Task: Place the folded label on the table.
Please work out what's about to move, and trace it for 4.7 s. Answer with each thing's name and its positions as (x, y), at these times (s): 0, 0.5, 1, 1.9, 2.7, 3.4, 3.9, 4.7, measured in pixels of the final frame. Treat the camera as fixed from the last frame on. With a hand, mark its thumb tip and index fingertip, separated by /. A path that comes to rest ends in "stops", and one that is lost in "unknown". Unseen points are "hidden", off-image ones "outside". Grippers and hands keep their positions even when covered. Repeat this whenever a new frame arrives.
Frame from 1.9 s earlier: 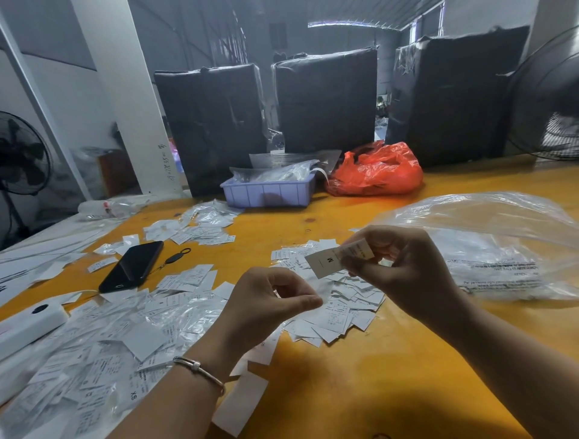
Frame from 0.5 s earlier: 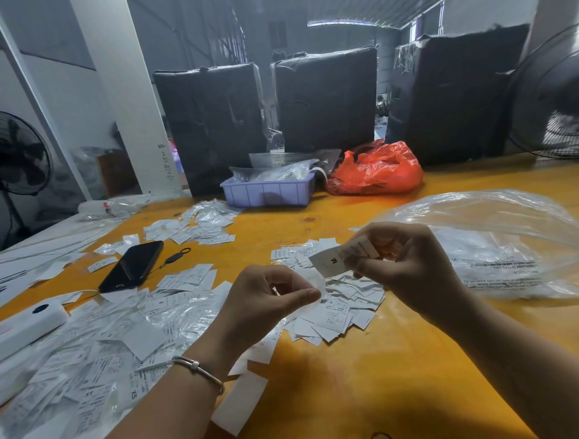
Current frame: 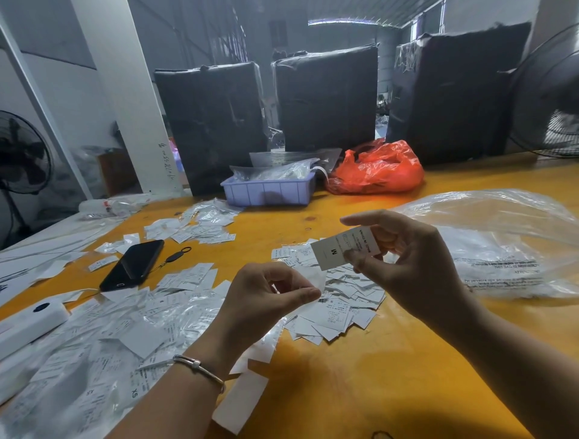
white printed label: (345, 247) (337, 263) (335, 273) (319, 274) (321, 290) (309, 300) (287, 291) hidden
left hand: (321, 294)/(316, 293) (324, 296)/(321, 295) (321, 293)/(319, 295) (323, 301)/(324, 292) (329, 304)/(330, 297) (318, 291)/(319, 287) (297, 280)/(298, 259) (254, 279)/(276, 282)
right hand: (340, 251)/(341, 216) (340, 264)/(334, 244) (349, 264)/(350, 263) (338, 255)/(335, 234) (333, 274)/(322, 263) (326, 283)/(311, 254) (332, 281)/(320, 262) (439, 256)/(436, 256)

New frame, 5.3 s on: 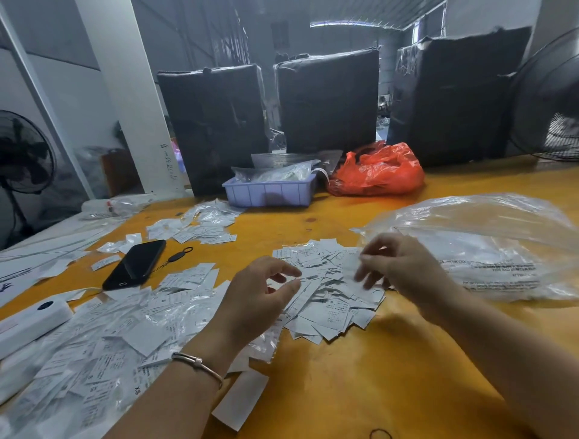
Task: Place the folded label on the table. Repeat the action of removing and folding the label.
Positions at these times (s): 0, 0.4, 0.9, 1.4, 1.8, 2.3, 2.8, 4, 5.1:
white printed label: hidden hidden hidden hidden (342, 255) (321, 290) (330, 289) (340, 264) (327, 286)
left hand: (298, 279)/(303, 272) (307, 289)/(310, 288) (303, 278)/(290, 286) (304, 283)/(292, 290) (294, 274)/(297, 275) (298, 270)/(304, 247) (318, 304)/(314, 290) (322, 295)/(319, 292) (323, 291)/(323, 294)
right hand: (363, 258)/(361, 261) (332, 292)/(329, 277) (322, 319)/(330, 305) (327, 301)/(307, 286) (350, 251)/(346, 253) (333, 289)/(319, 285) (326, 281)/(331, 287) (341, 267)/(342, 259) (337, 272)/(332, 268)

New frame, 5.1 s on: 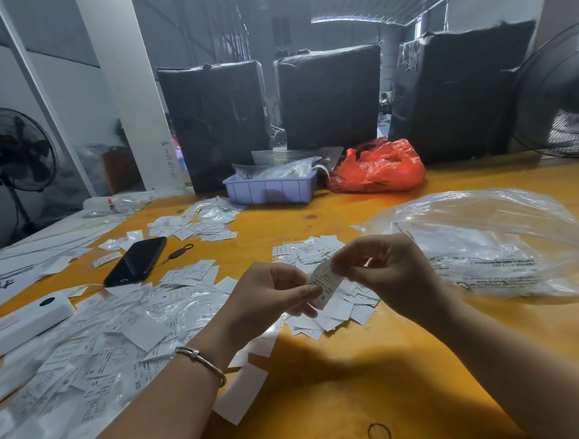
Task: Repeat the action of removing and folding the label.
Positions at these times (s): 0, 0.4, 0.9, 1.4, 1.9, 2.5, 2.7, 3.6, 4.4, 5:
white printed label: (326, 282) (310, 298) (271, 288) hidden hidden hidden hidden hidden hidden hidden
white printed label: hidden hidden hidden hidden (334, 313) (319, 295) (323, 299) (321, 295) (322, 297) (339, 270)
left hand: (322, 287)/(322, 290) (319, 284)/(318, 289) (277, 268)/(285, 275) (236, 284)/(243, 288) (346, 316)/(340, 292) (317, 288)/(319, 293) (317, 283)/(315, 290) (309, 282)/(317, 288) (315, 279)/(318, 279) (314, 269)/(302, 240)
right hand: (336, 268)/(331, 264) (327, 273)/(314, 272) (391, 247)/(378, 241) (444, 255)/(444, 257) (436, 231)/(436, 250) (348, 270)/(347, 268) (341, 277)/(340, 272) (429, 246)/(437, 227) (319, 279)/(324, 281) (338, 251)/(328, 268)

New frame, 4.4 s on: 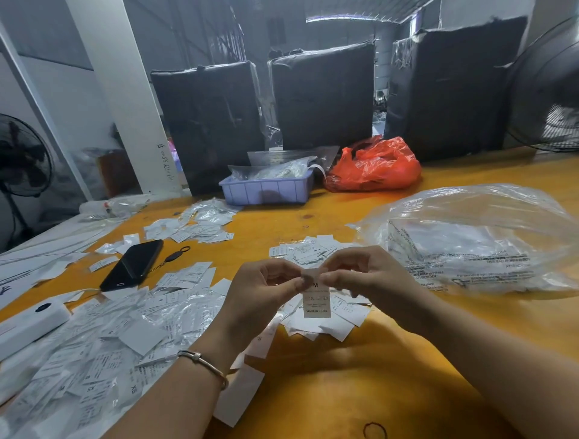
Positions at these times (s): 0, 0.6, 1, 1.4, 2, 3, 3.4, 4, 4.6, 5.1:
white printed label: (317, 297) (333, 270) (330, 247) (338, 273) (344, 250) (343, 244) (338, 265) (340, 262) (345, 234) (340, 257)
left hand: (310, 280)/(313, 279) (308, 269)/(296, 240) (311, 277)/(316, 276) (328, 297)/(323, 304) (322, 290)/(320, 294) (319, 285)/(316, 288) (324, 291)/(322, 296) (319, 287)/(319, 291) (313, 278)/(314, 283) (314, 279)/(315, 283)
right hand: (313, 280)/(318, 282) (332, 251)/(322, 268) (322, 271)/(319, 263) (323, 271)/(332, 279) (338, 248)/(331, 248) (339, 250)/(334, 201) (342, 258)/(321, 229) (350, 258)/(330, 233) (346, 234)/(348, 194) (344, 256)/(328, 235)

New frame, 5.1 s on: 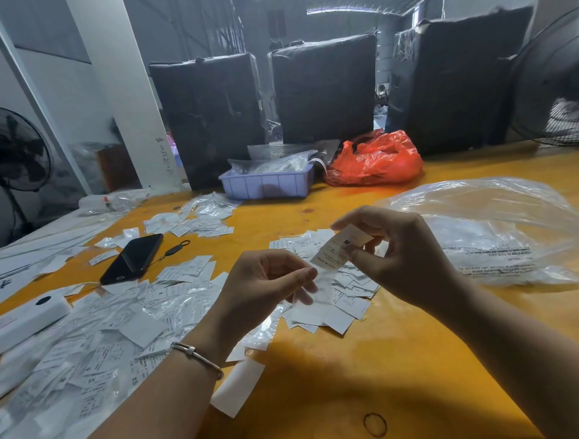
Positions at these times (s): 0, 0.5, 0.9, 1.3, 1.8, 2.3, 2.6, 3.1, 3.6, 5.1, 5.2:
white printed label: (341, 249) (334, 268) (322, 279) (310, 292) (286, 284) hidden hidden hidden hidden hidden hidden
left hand: (314, 272)/(315, 276) (320, 278)/(322, 279) (318, 277)/(319, 280) (314, 275)/(315, 278) (284, 262)/(292, 251) (214, 277)/(225, 286) (240, 271)/(254, 271) (298, 271)/(307, 256) (339, 291)/(323, 246) (298, 282)/(291, 276) (302, 284)/(288, 278)
right hand: (345, 249)/(329, 228) (342, 266)/(334, 256) (335, 257)/(329, 252) (329, 266)/(320, 261) (363, 244)/(352, 240) (422, 243)/(433, 239) (428, 242)/(431, 245) (376, 243)/(374, 249) (330, 281)/(340, 284) (335, 287)/(331, 288) (333, 292)/(326, 287)

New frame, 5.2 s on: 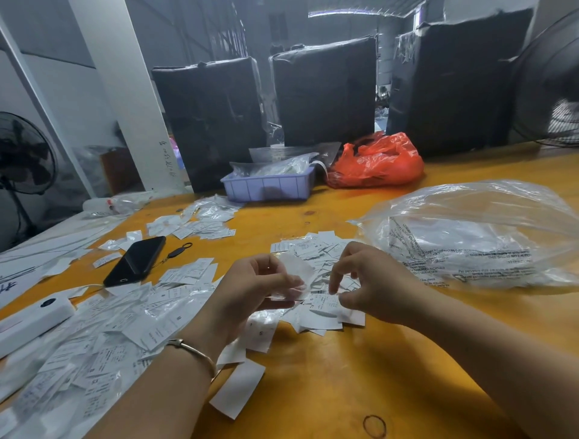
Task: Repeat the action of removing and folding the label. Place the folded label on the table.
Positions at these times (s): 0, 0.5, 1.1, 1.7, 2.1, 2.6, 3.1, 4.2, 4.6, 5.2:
white printed label: hidden hidden hidden (341, 282) (336, 239) (326, 257) (329, 271) (312, 299) (314, 298) (299, 302)
small clear plastic sleeve: (295, 272) (299, 276) (296, 275) (296, 279) (297, 270) (303, 272) (311, 294) (312, 299) (314, 298) (299, 300)
left hand: (303, 286)/(288, 281) (299, 286)/(296, 278) (298, 280)/(299, 285) (301, 280)/(301, 283) (308, 281)/(301, 286) (318, 285)/(310, 289) (319, 287)/(317, 288) (315, 285)/(316, 284) (317, 286)/(314, 266) (309, 275)/(309, 263)
right hand: (333, 294)/(327, 289) (330, 299)/(343, 298) (323, 298)/(323, 280) (341, 290)/(341, 279) (333, 248)/(336, 189) (327, 263)/(315, 224) (327, 271)/(312, 250) (326, 276)/(313, 275) (324, 276)/(315, 270) (312, 288)/(313, 278)

